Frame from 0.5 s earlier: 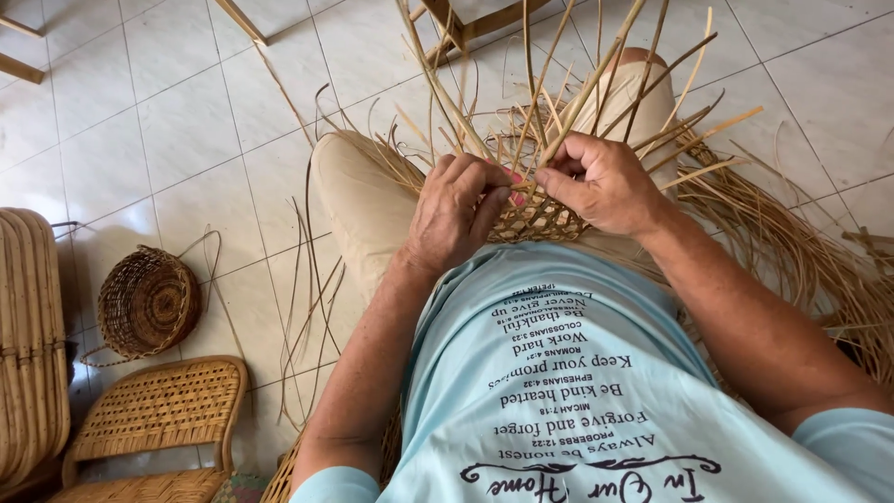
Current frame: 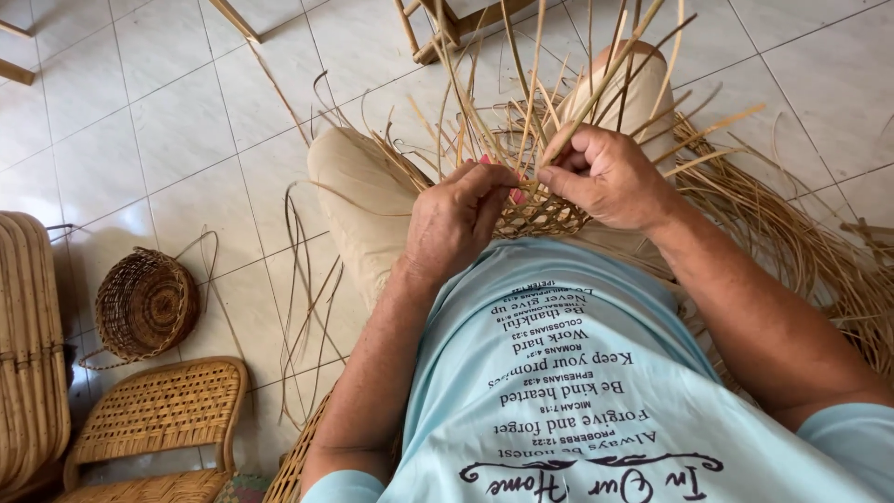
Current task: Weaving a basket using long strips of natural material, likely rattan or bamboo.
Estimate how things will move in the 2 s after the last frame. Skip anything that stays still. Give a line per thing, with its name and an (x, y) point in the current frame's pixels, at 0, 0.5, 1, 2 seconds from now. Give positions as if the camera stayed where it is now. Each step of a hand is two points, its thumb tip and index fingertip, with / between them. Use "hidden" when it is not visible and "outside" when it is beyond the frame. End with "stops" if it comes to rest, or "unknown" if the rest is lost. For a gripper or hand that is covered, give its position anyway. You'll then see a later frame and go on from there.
partly woven rattan basket: (536, 208) (561, 211) stops
long rattan weaving strip: (608, 75) (592, 89) (537, 86) (646, 102)
left hand: (508, 188)/(517, 181) (554, 192)/(536, 192) (552, 183)/(528, 187) (561, 232)/(557, 190)
right hand: (541, 172)/(536, 163) (564, 177)/(560, 169) (567, 173)/(552, 153) outside

